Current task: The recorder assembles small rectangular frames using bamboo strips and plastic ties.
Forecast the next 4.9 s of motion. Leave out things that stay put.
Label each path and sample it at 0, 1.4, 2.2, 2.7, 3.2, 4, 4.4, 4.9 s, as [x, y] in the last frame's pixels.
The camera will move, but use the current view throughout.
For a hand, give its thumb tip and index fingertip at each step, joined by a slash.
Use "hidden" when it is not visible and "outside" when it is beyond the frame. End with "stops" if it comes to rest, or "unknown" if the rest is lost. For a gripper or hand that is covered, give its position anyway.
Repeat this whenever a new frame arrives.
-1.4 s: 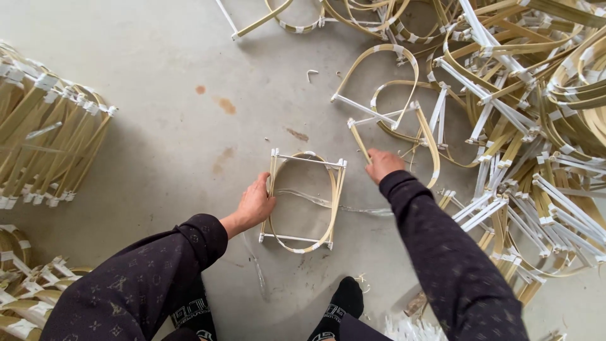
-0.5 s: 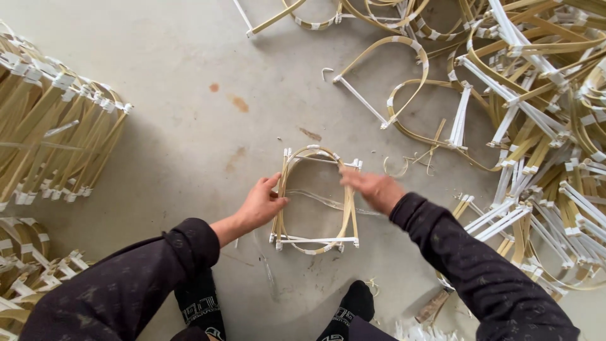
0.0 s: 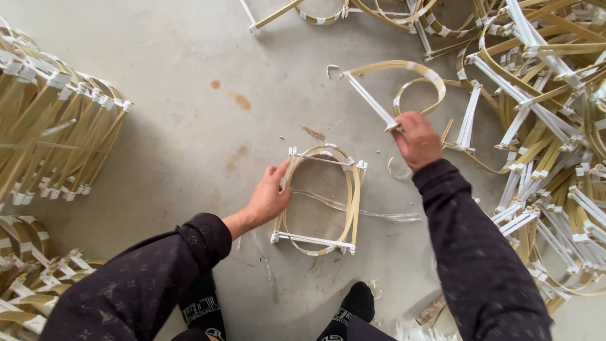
U-shaped bamboo frame with white bar: [395, 93] [325, 202] hidden hidden hidden hidden hidden hidden
doubled bamboo frame with white bars: [436, 114] [421, 151] [357, 197] [324, 199] [321, 200] hidden hidden hidden
U-shaped bamboo frame with white bar: hidden [442, 126] [442, 126] [442, 126] [424, 131] [319, 196] [319, 196] hidden
bunch of bamboo frames with white bars: hidden [497, 271] [497, 271] [497, 271] [497, 271] [484, 245] [458, 253] [500, 206]
left hand: [288, 188]/[287, 159] [300, 168]/[297, 146] [324, 194]/[335, 154] [294, 192]/[292, 161] [292, 194]/[287, 160] [289, 186]/[286, 164] [294, 187]/[284, 162] [335, 184]/[331, 158]
right hand: [397, 132]/[401, 124] [485, 200]/[469, 183] [375, 268]/[360, 246] [362, 270]/[346, 244] [410, 158]/[413, 146] [443, 236]/[465, 239] [442, 244]/[450, 242] [467, 223]/[468, 218]

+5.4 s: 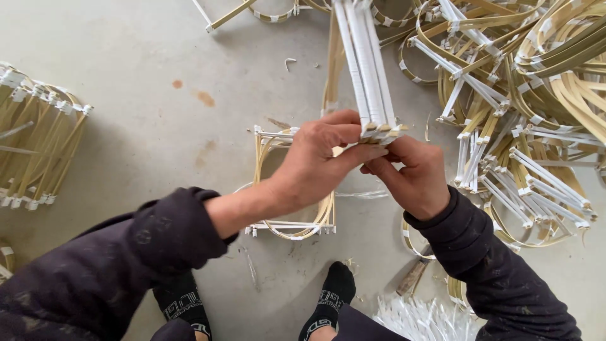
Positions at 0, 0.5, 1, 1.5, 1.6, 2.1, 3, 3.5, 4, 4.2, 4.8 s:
bunch of bamboo frames with white bars: [360, 85] [348, 130] [329, 158] [358, 164] hidden [143, 72] [302, 171] [306, 177] hidden hidden hidden
U-shaped bamboo frame with white bar: hidden hidden hidden hidden [468, 148] [305, 168] [294, 181] hidden hidden hidden hidden
U-shaped bamboo frame with white bar: [426, 227] [426, 227] [426, 227] [426, 227] [426, 227] [426, 227] [426, 227] [426, 227] [434, 208] [439, 196] [347, 176]
left hand: [376, 150]/[383, 137] [322, 201]/[342, 196] [333, 161]/[342, 144] [327, 177]/[336, 168] [256, 152]/[263, 142] [227, 117]/[217, 113] [238, 175]/[241, 169] [263, 184]/[258, 166] [259, 189]/[253, 156] [261, 181]/[252, 148] [283, 175]/[287, 145]
right hand: [369, 158]/[367, 143] [383, 151]/[360, 135] [344, 175]/[339, 158] [416, 179]/[409, 178] [535, 163]/[519, 180] [315, 220]/[309, 210] [336, 219]/[327, 215] [339, 192]/[345, 162] [409, 248]/[418, 239] [423, 222]/[429, 215] [460, 146]/[449, 136]

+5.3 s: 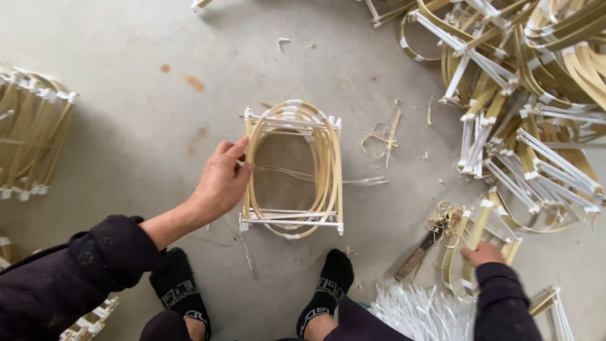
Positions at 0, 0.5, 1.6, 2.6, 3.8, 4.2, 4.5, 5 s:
stack of bamboo frames: [293, 170] [293, 170] [299, 168] [311, 184] [296, 190] stops
U-shaped bamboo frame with white bar: [488, 242] [394, 143] [302, 169] hidden hidden hidden hidden hidden
clear plastic tie: [244, 244] [244, 244] [244, 244] [242, 183] [243, 164] [239, 165] [239, 162] [212, 173]
left hand: [249, 165]/[246, 136] [241, 138]/[247, 128] [239, 147]/[239, 147] [243, 189]/[240, 185] [227, 178]/[231, 174] [226, 175]/[231, 166] [227, 170]/[230, 166] [219, 174]/[232, 176]
right hand: [462, 249]/[468, 256] [428, 204]/[416, 184] [362, 143]/[342, 142] [379, 151]/[366, 152] [284, 168]/[283, 163] [280, 166]/[280, 163] [293, 182]/[297, 179] [282, 187]/[276, 180]

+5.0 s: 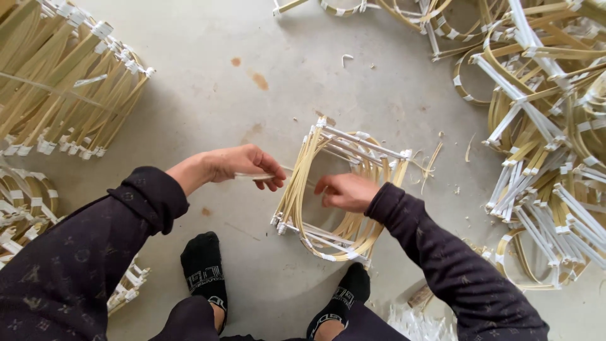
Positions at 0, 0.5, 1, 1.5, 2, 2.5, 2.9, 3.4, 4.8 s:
clear plastic tie: [279, 174] [249, 149] [289, 188] [311, 203] [304, 210] [311, 205] [309, 205] [305, 190] [304, 177]
left hand: [273, 175]/[282, 179] [237, 137]/[249, 147] [272, 169]/[282, 177] [277, 194]/[283, 190] [299, 202]/[308, 204] [307, 201]/[312, 206] [303, 236]/[317, 227] [266, 176]/[270, 192] [306, 192]/[304, 168]
right hand: [326, 200]/[319, 192] [326, 215]/[321, 212] [320, 216]/[311, 214] [335, 205]/[322, 195] [309, 229]/[299, 218] [319, 209]/[308, 191] [318, 206]/[310, 205] [342, 179]/[336, 183] [309, 188]/[308, 185]

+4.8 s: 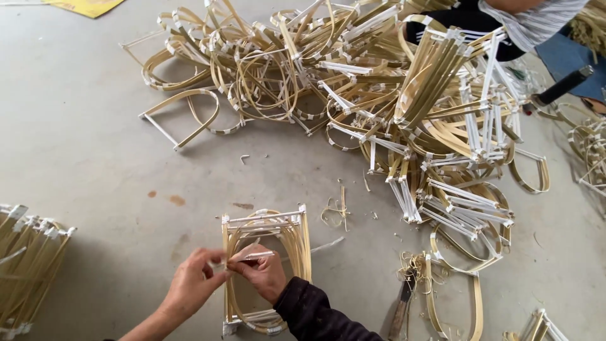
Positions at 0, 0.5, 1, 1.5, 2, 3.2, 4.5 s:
clear plastic tie: [237, 260] [238, 262] [233, 256] [226, 266] [228, 265] [247, 246] [247, 246]
clear plastic tie: [324, 246] [324, 246] [324, 246] [324, 246] [324, 246] [307, 247] [320, 256]
left hand: [232, 269]/[225, 251] [228, 266]/[228, 264] [227, 268]/[230, 260] [220, 268]/[220, 264] [226, 268]/[220, 269] [271, 261]/[272, 253] [318, 263]/[311, 262]
right hand: [232, 264]/[231, 262] [237, 263]/[234, 259] [237, 256]/[236, 256] [232, 266]/[228, 265] [237, 262]/[230, 265] [322, 242]/[321, 231] [329, 257]/[328, 254]

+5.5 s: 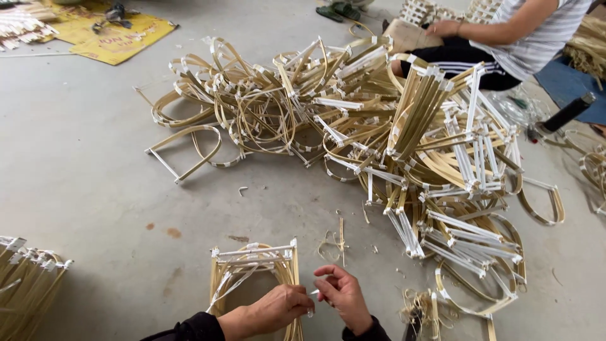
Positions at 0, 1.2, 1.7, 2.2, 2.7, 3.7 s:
clear plastic tie: [312, 296] [304, 293] [305, 295] [306, 297] [328, 290] [328, 294]
left hand: [306, 313]/[309, 314] [292, 317]/[297, 316] [294, 291]/[296, 312] [297, 293]/[293, 314] [324, 292]/[321, 299] [312, 295]/[310, 296]
right hand: [320, 283]/[318, 275] [312, 288]/[310, 299] [327, 272]/[323, 278] [319, 268]/[320, 276] [324, 298]/[320, 292] [322, 295]/[319, 290]

